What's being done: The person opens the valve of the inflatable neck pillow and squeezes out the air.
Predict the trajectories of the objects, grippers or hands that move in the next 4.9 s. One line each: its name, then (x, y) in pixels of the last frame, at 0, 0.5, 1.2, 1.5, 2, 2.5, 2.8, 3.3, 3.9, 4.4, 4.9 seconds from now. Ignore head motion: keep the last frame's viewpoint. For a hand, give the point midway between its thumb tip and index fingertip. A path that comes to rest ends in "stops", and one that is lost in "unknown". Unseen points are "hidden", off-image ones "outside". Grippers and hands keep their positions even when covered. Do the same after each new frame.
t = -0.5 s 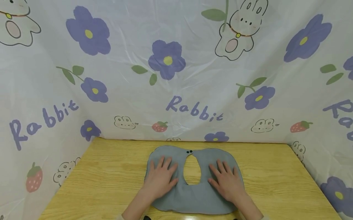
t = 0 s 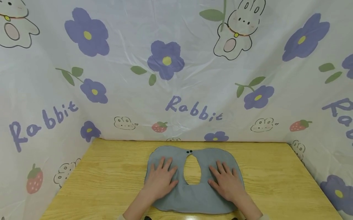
left hand: (173, 173) (173, 174) (173, 184) (172, 186) (173, 185) (177, 190) (177, 193) (176, 194) (181, 198) (189, 210) (189, 214)
right hand: (204, 172) (205, 172) (206, 181) (206, 182) (207, 181) (205, 187) (206, 190) unknown

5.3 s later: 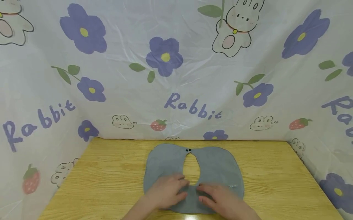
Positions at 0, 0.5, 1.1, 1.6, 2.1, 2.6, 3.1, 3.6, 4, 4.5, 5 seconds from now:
left hand: (183, 186) (176, 152) (176, 154) (176, 154) (174, 154) (172, 160) (172, 159) (170, 161) (169, 170) (171, 180) (170, 183)
right hand: (192, 190) (197, 155) (196, 155) (196, 156) (199, 157) (201, 167) (201, 167) (201, 171) (203, 175) (203, 179) (203, 180)

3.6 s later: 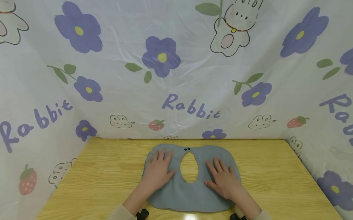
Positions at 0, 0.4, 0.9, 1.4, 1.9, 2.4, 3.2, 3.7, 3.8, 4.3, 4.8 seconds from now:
left hand: (169, 160) (167, 170) (170, 179) (169, 182) (167, 181) (169, 188) (169, 192) (172, 192) (175, 197) (185, 212) (185, 214)
right hand: (200, 169) (201, 174) (202, 178) (202, 178) (202, 180) (202, 190) unknown

